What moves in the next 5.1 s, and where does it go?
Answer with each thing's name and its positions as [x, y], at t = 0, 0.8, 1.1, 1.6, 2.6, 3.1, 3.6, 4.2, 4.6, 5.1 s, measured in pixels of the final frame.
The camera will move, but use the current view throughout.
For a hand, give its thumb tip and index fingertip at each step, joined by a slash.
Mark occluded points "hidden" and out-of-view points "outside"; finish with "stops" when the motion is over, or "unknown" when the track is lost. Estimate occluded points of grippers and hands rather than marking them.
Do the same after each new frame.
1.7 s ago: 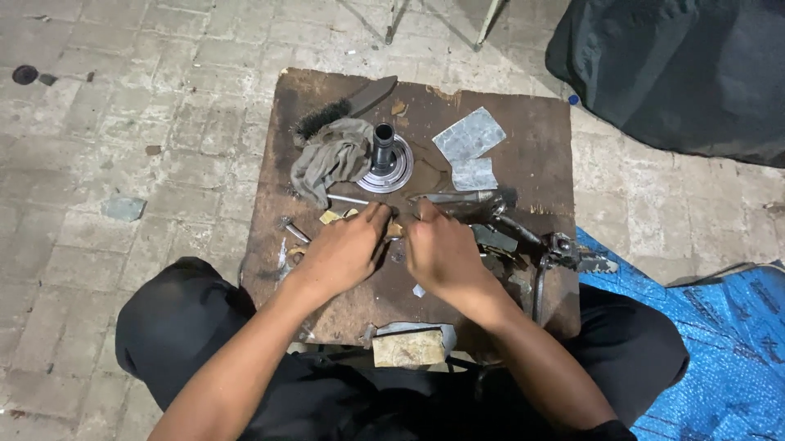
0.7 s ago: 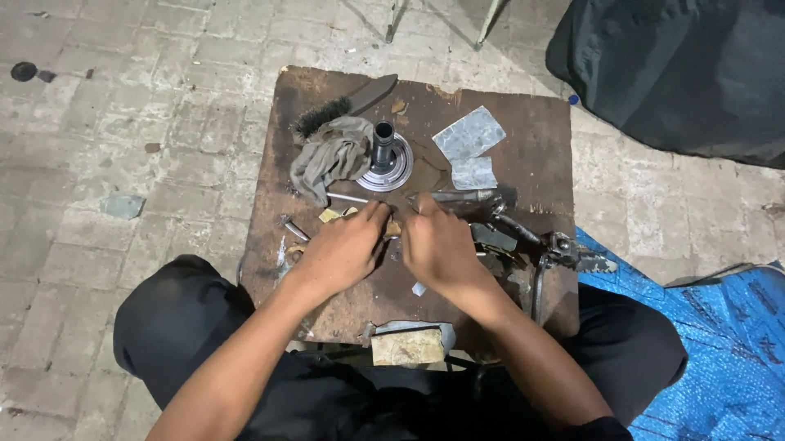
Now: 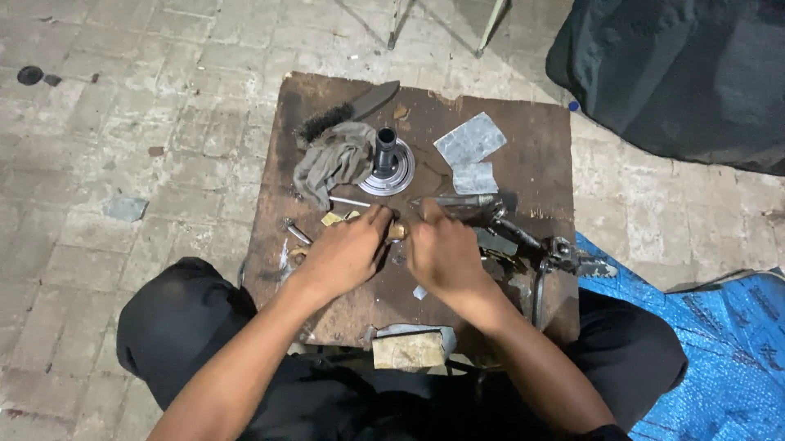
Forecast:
metal motorcycle footrest bar with brake pedal: [476, 216] [478, 219] [478, 219] [477, 218] [475, 217] [476, 217] [420, 232] [474, 218] stops
right hand: [416, 238]/[415, 238] [411, 228]/[410, 225] [409, 223]/[409, 215] [410, 225]/[410, 222] [404, 239]/[409, 234] [408, 230]/[408, 212] [430, 231]/[437, 240] [410, 240]/[410, 223] [412, 233]/[411, 217] [413, 228]/[413, 213]

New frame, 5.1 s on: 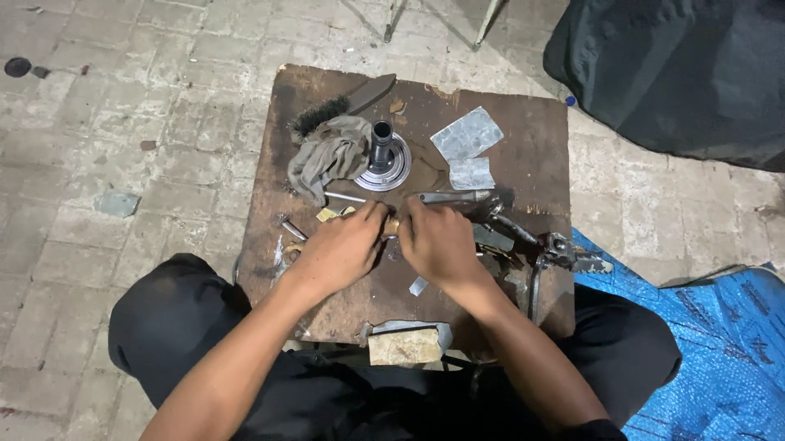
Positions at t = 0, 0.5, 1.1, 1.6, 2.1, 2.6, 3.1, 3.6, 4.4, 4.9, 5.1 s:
right hand: [410, 221]/[410, 206] [407, 223]/[410, 217] [407, 218]/[408, 204] [409, 222]/[409, 207] [409, 225]/[407, 204] [406, 224]/[408, 203] [406, 217]/[411, 200] [409, 218]/[410, 210] [405, 223]/[410, 210] [405, 228]/[410, 224] [406, 234]/[408, 224]

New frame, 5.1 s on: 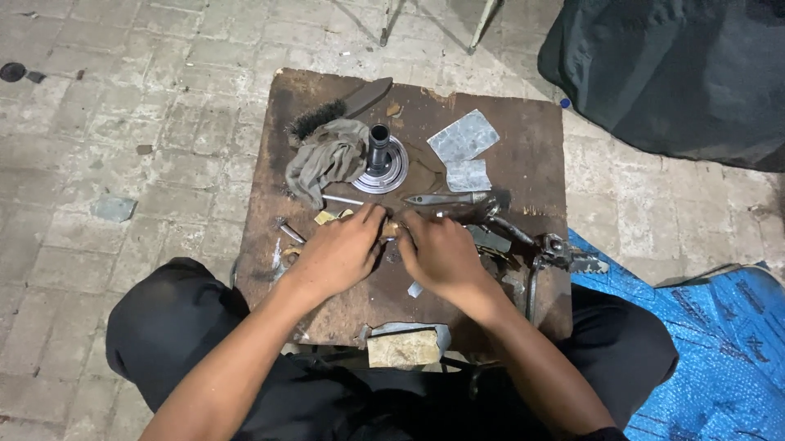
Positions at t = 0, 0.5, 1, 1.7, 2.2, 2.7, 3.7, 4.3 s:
left hand: [364, 251]/[374, 214] [364, 251]/[375, 216] [364, 251]/[375, 216] [366, 248]/[375, 215] [365, 249]/[375, 218] [364, 246]/[375, 218] [398, 245]/[392, 230] [395, 231]/[392, 229]

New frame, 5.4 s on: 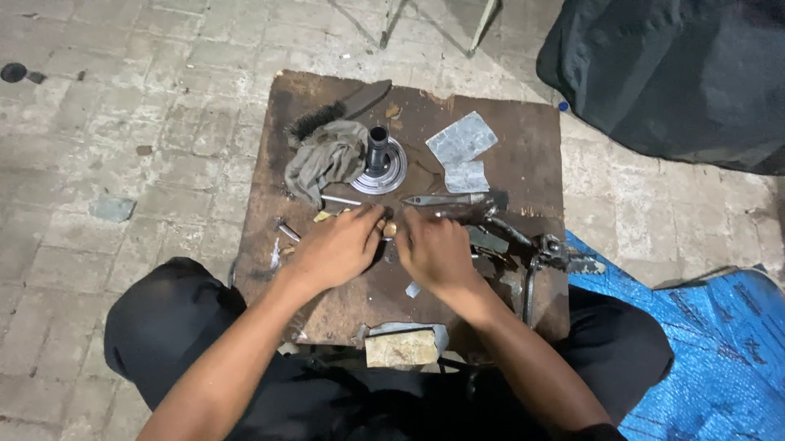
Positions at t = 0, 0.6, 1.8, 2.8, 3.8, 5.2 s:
right hand: [408, 231]/[409, 226] [409, 232]/[410, 229] [412, 235]/[408, 237] [414, 239]/[407, 237] [411, 239]/[406, 242] [407, 231]/[401, 233]

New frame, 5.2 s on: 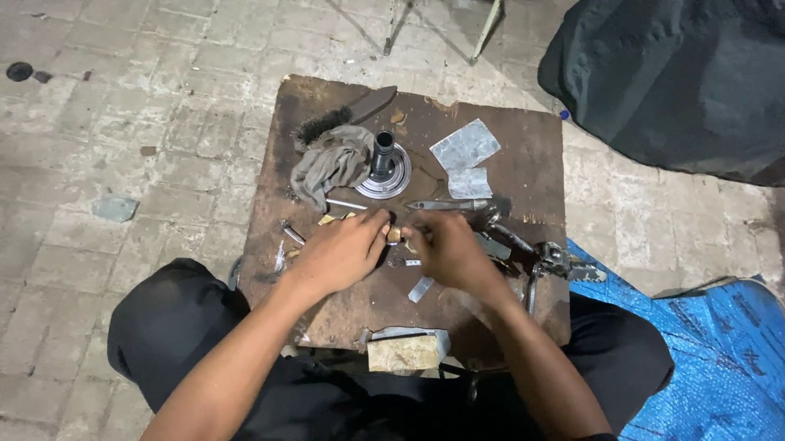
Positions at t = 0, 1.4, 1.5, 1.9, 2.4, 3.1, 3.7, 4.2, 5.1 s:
metal motorcycle footrest bar with brake pedal: [473, 219] [421, 230] [421, 232] [472, 215] [467, 217] [468, 219] [468, 223] [468, 224] [457, 226]
right hand: [411, 234]/[404, 236] [428, 228]/[423, 224] [430, 225]/[423, 222] [413, 229]/[412, 234] [407, 229]/[417, 238] [406, 235]/[415, 246] [409, 238]/[408, 240] [407, 236]/[409, 241] [474, 218]/[474, 218]

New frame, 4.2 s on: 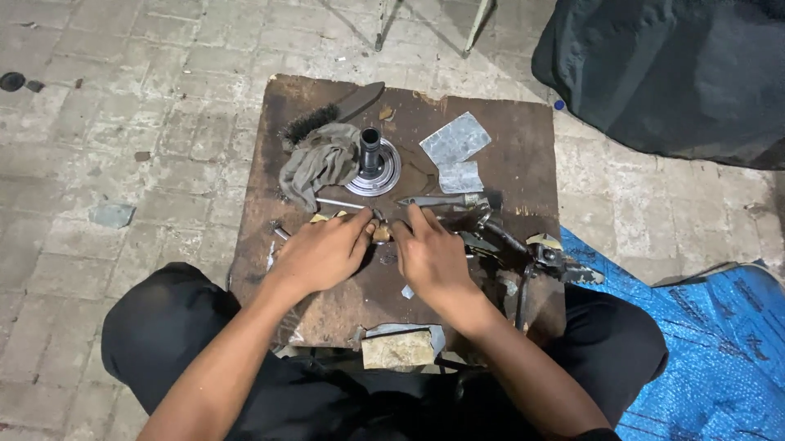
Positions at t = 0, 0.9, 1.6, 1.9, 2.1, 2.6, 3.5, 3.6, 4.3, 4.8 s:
metal motorcycle footrest bar with brake pedal: [459, 219] [447, 222] [452, 224] [452, 226] [449, 226] [478, 225] [478, 259] [479, 260] [473, 251] [460, 244]
left hand: [359, 236]/[366, 220] [364, 233]/[365, 222] [332, 252]/[318, 230] [325, 261]/[321, 245] [317, 265]/[317, 252] [278, 264]/[275, 244] [302, 220]/[298, 232] [298, 222]/[297, 235] [305, 213]/[301, 223] [311, 218]/[307, 221]
right hand: [398, 234]/[401, 239] [464, 213]/[463, 213] [529, 196]/[529, 197] [516, 228]/[510, 215] [518, 231]/[519, 205] [612, 212]/[657, 198] [643, 234]/[641, 226] [645, 235]/[641, 226] [608, 218]/[607, 214] [580, 208]/[571, 220]

